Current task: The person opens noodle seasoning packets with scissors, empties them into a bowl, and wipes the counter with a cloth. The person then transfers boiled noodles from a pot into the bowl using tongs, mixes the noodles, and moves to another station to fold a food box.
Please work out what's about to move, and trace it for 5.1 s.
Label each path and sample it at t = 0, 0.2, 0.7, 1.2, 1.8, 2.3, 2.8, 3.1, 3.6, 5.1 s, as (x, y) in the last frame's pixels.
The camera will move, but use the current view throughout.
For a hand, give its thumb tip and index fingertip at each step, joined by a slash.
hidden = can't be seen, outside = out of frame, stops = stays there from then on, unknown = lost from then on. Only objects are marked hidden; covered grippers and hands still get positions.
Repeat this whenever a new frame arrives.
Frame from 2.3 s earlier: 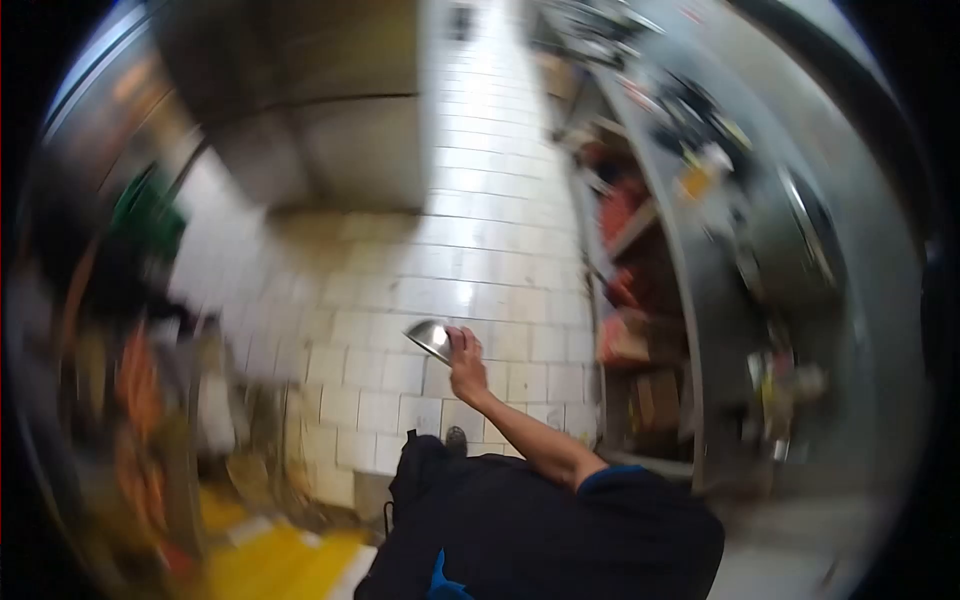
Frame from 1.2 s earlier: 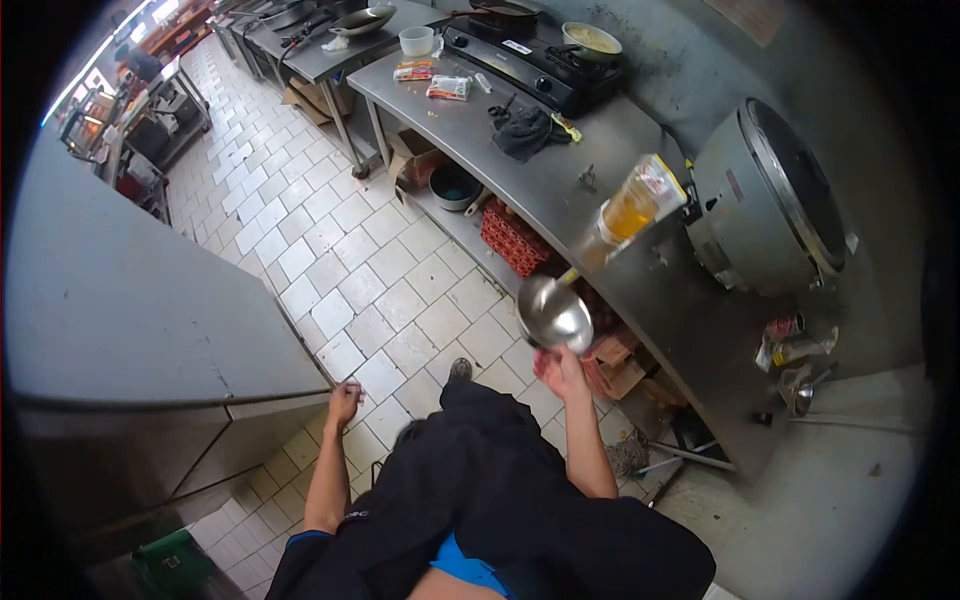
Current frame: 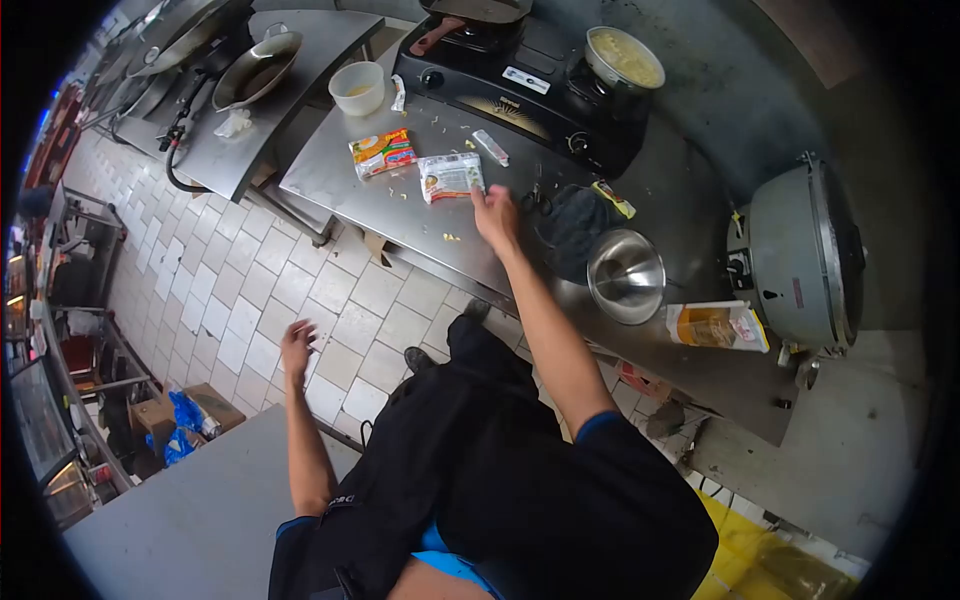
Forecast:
white noodle packet: (450, 177) (450, 172) (444, 164) (457, 157) (365, 185) (438, 85) stops
orange noodle packet: (382, 153) (382, 153) (382, 153) (382, 153) (379, 147) (483, 89) (465, 143) (425, 140) (415, 105) (415, 105)
silver seasoning sachet: hidden hidden hidden hidden (520, 198) (520, 198) (520, 198) hidden hidden (498, 210)
silver seasoning sachet: hidden hidden hidden hidden hidden hidden hidden (507, 127) (503, 181) (564, 218)
clear oil and sauce sachet: hidden hidden hidden hidden hidden hidden hidden (503, 93) (464, 160) (453, 123)
left hand: (306, 325)/(308, 319) (374, 291)/(380, 287) (410, 157)/(446, 161) (423, 156)/(452, 167) (336, 180)/(361, 188) (410, 105)/(430, 118) (442, 108)/(456, 112) (400, 113)/(413, 116) (459, 156)/(459, 158) (493, 215)/(510, 216)
right hand: (471, 194)/(481, 193) (458, 163)/(472, 164) (445, 190)/(452, 175) (486, 170)/(490, 164) (397, 147)/(413, 140) (459, 106)/(477, 102) (475, 148)/(483, 137) (507, 122)/(513, 129) (506, 170)/(505, 177) (580, 205)/(573, 210)

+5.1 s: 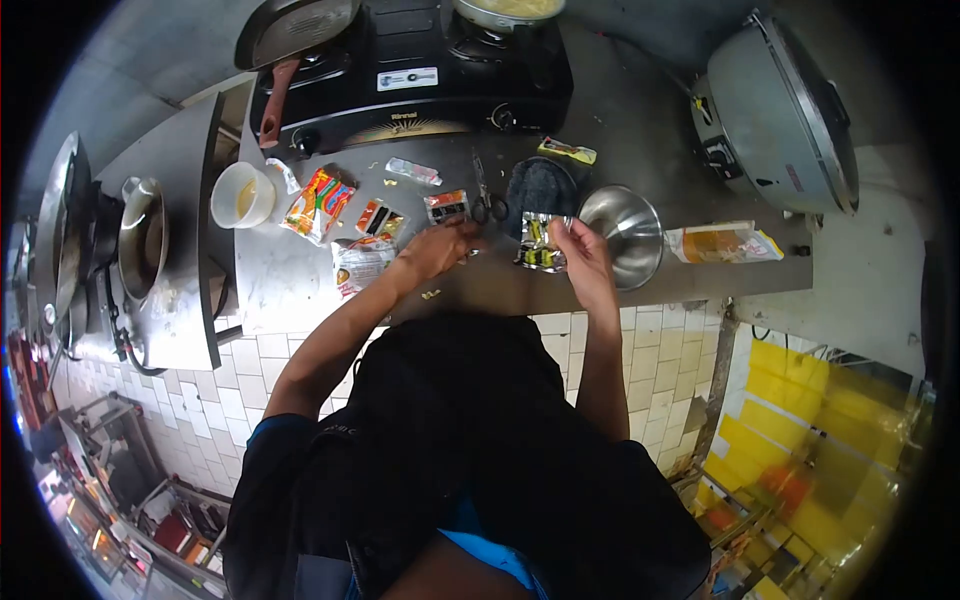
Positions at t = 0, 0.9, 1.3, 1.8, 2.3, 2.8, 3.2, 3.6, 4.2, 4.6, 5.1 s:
silver seasoning sachet: (465, 249) (445, 261) (385, 257) (249, 362) (412, 275) (420, 203) (433, 214) (431, 214) (439, 215) (441, 220) (389, 188)
silver seasoning sachet: (542, 242) (467, 246) (392, 259) (256, 364) (419, 276) (426, 209) (454, 235) (447, 237) (453, 235) (453, 233) (395, 190)
black-handled scissors: (486, 195) (486, 195) (486, 195) (478, 187) (478, 206) (519, 190) (513, 180) (505, 178) (507, 176) (504, 169) (461, 209)
left hand: (462, 253)/(479, 245) (432, 230)/(445, 227) (359, 240)/(359, 227) (290, 286)/(290, 286) (406, 249)/(409, 240) (419, 226)/(429, 223) (431, 217)/(438, 204) (419, 207)/(422, 223) (456, 229)/(452, 205) (463, 237)/(455, 215) (401, 199)/(401, 179)
right hand: (553, 221)/(545, 224) (456, 231)/(474, 208) (486, 213)/(497, 208) (484, 208)/(496, 205) (429, 252)/(438, 220) (459, 199)/(478, 184) (454, 194)/(478, 173) (448, 202)/(471, 170) (455, 186)/(485, 162) (448, 181)/(479, 164) (442, 225)/(464, 228)

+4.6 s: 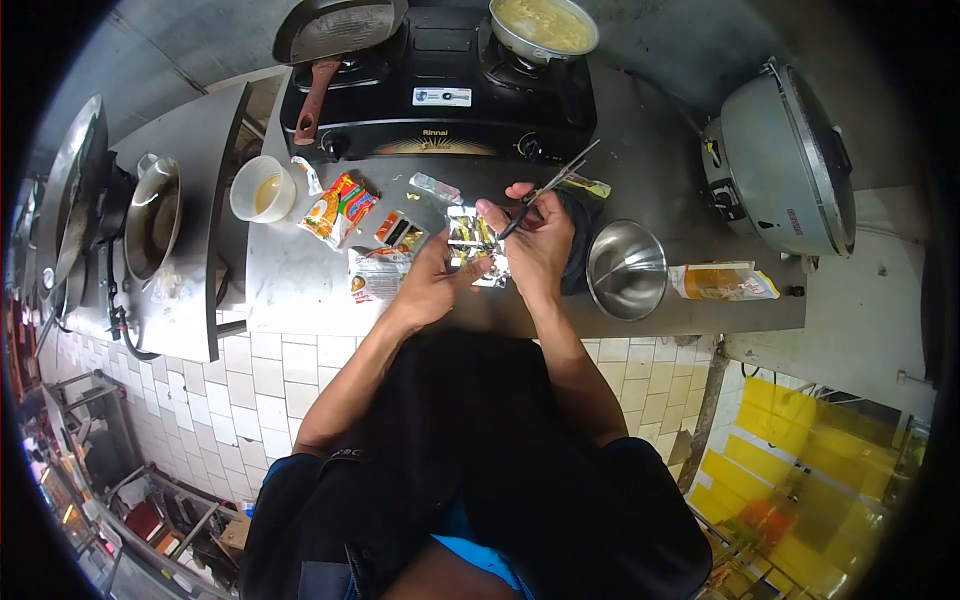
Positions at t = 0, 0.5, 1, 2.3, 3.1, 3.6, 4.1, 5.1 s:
silver seasoning sachet: (473, 238) (426, 201) (435, 199) (502, 211) (635, 269) stops
silver seasoning sachet: (482, 252) (431, 204) (438, 202) (503, 215) (637, 270) stops
black-handled scissors: (537, 196) (490, 230) (475, 266) (517, 297) (513, 271) stops
left hand: (492, 257)/(483, 235) (437, 214)/(437, 194) (442, 210)/(438, 193) (506, 211)/(504, 201) (629, 267)/(636, 255) (628, 262)/(637, 252) (628, 261)/(634, 251) (624, 262)/(629, 253)
right hand: (483, 201)/(512, 189) (475, 244)/(493, 249) (455, 284)/(485, 292) (517, 312)/(541, 300) (636, 276)/(642, 262) (641, 267)/(646, 255) (638, 268)/(648, 250) (644, 261)/(646, 252)

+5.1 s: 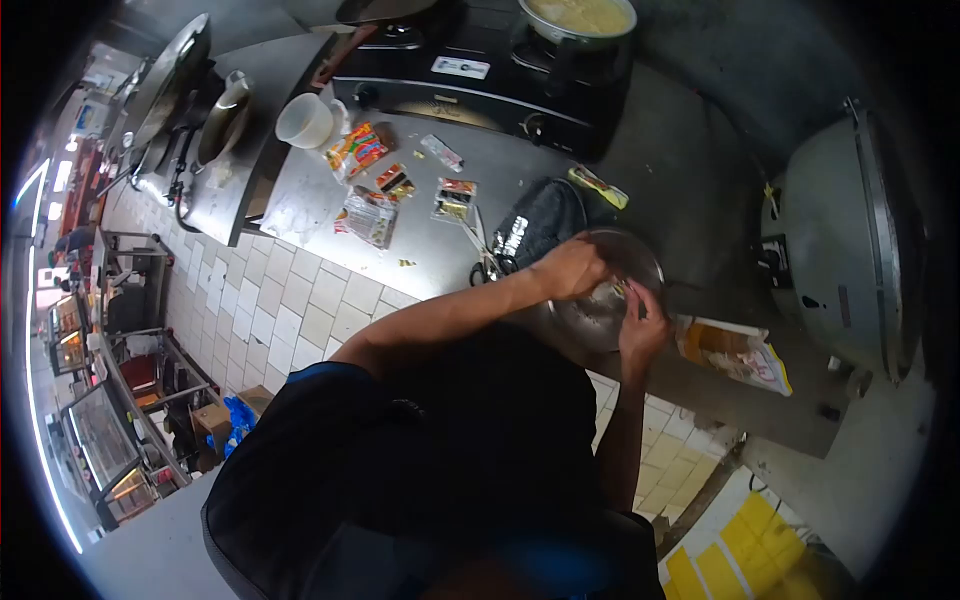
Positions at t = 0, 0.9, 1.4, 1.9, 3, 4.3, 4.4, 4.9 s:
white noodle packet: (367, 216) (367, 216) (367, 216) (367, 216) (340, 190) (303, 210) (303, 208) (316, 195)
orange noodle packet: (358, 151) (358, 151) (358, 151) (351, 140) (336, 140) (348, 148) (336, 144) (324, 187)
silver seasoning sachet: (618, 285) (618, 284) (630, 276) (637, 293) (421, 183) (308, 209) (307, 206) hidden
silver seasoning sachet: (619, 286) (620, 286) (632, 278) (639, 294) (424, 183) hidden hidden hidden
left hand: (604, 277)/(615, 270) (600, 278)/(617, 270) (403, 247)/(417, 194) (331, 198)/(343, 182) (324, 194)/(327, 186) (284, 206)/(289, 192) (283, 205)/(288, 192) (300, 202)/(304, 201)
right hand: (629, 284)/(636, 275) (628, 285)/(635, 272) (628, 285)/(638, 281) (632, 298)/(642, 302) (421, 187)/(428, 178) (348, 155)/(364, 133) (339, 154)/(353, 139) (324, 198)/(334, 176)

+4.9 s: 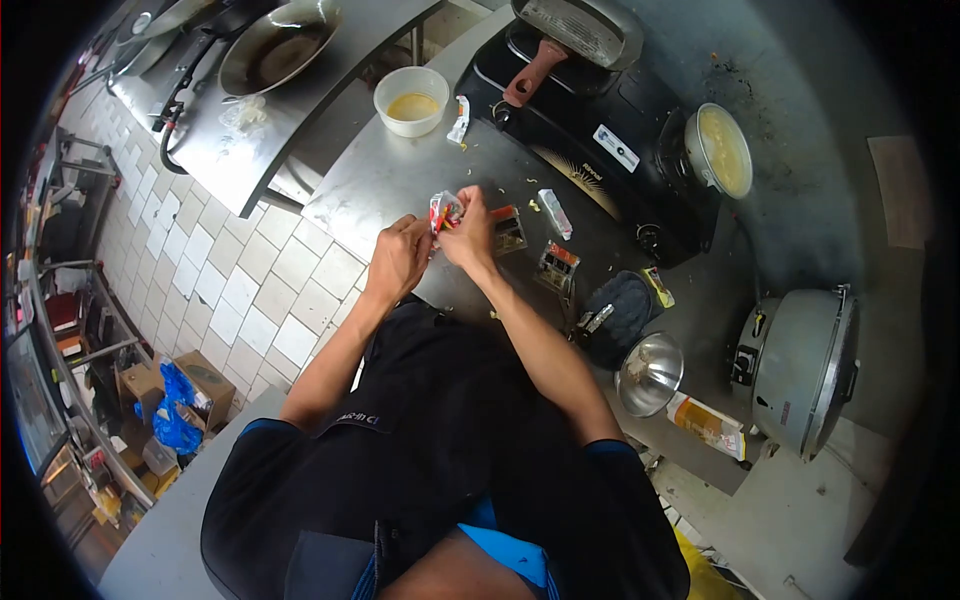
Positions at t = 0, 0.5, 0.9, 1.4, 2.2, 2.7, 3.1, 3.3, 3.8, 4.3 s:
white noodle packet: (439, 222) (432, 222) (452, 217) (460, 227) (383, 193) stops
clear oil and sauce sachet: (507, 229) (507, 229) (507, 229) (508, 232) (509, 235) (524, 245) (529, 262) (535, 261) (541, 257) (544, 267)
left hand: (425, 227)/(429, 227) (429, 229)/(431, 213) (450, 224)/(451, 212) (459, 235)/(471, 217) (505, 214)/(508, 194) (525, 214)/(541, 220) (544, 222)/(563, 249) (542, 226)/(560, 237) (552, 235)/(569, 236) (554, 238)/(568, 248)
right hand: (432, 220)/(451, 198) (452, 211)/(455, 194) (454, 208)/(461, 192) (456, 217)/(466, 202) (554, 256)/(567, 250) (569, 255)/(572, 240) (541, 256)/(567, 226) (548, 242)/(576, 217) (567, 245)/(572, 250) (566, 245)/(572, 241)

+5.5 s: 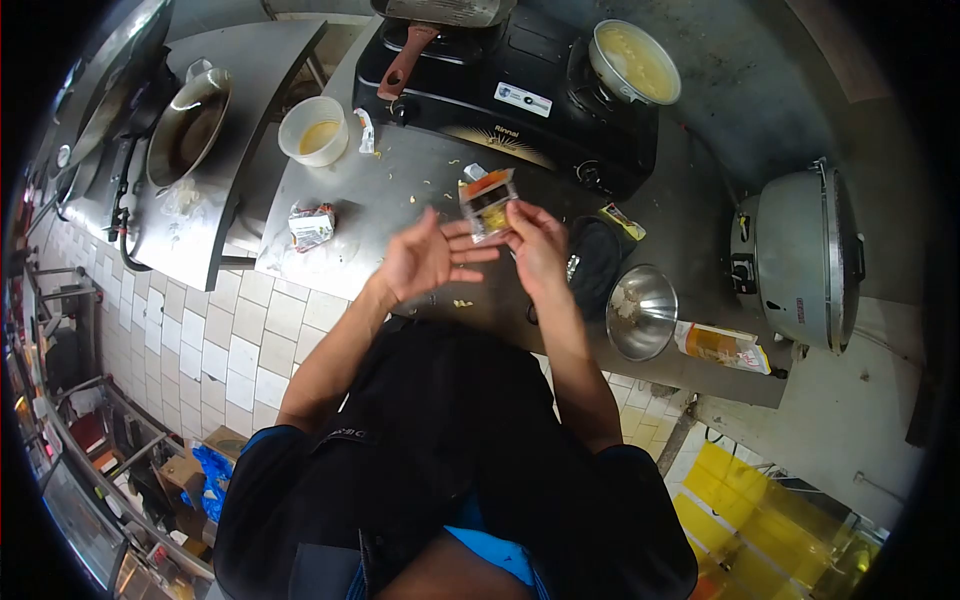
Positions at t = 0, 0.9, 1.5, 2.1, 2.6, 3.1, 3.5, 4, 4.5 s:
clear oil and sauce sachet: (489, 206) (475, 224) (470, 218) (437, 190) (475, 188) (603, 239) (615, 251) (604, 263) (601, 271)
clear oil and sauce sachet: (486, 208) (472, 227) (467, 221) (437, 193) (475, 191) (602, 242) (614, 253) (603, 265) (600, 273)
black-handled scissors: (533, 309) (533, 309) (537, 294) (539, 284) (546, 283) (606, 304) stops
left hand: (445, 205)/(488, 220) (492, 243)/(486, 212) (486, 243)/(480, 209) (446, 203)/(445, 195) (486, 201)/(482, 191) (610, 255)/(609, 241) (620, 266)/(618, 253) (607, 278)/(605, 272) (599, 284)/(599, 280)
right hand: (510, 200)/(508, 201) (492, 195)/(493, 194) (473, 193)/(475, 184) (547, 298)/(560, 290) (538, 301)/(540, 301) (588, 308)/(575, 320) (587, 308)/(583, 323) (589, 300)/(580, 323) (586, 293)/(575, 317)

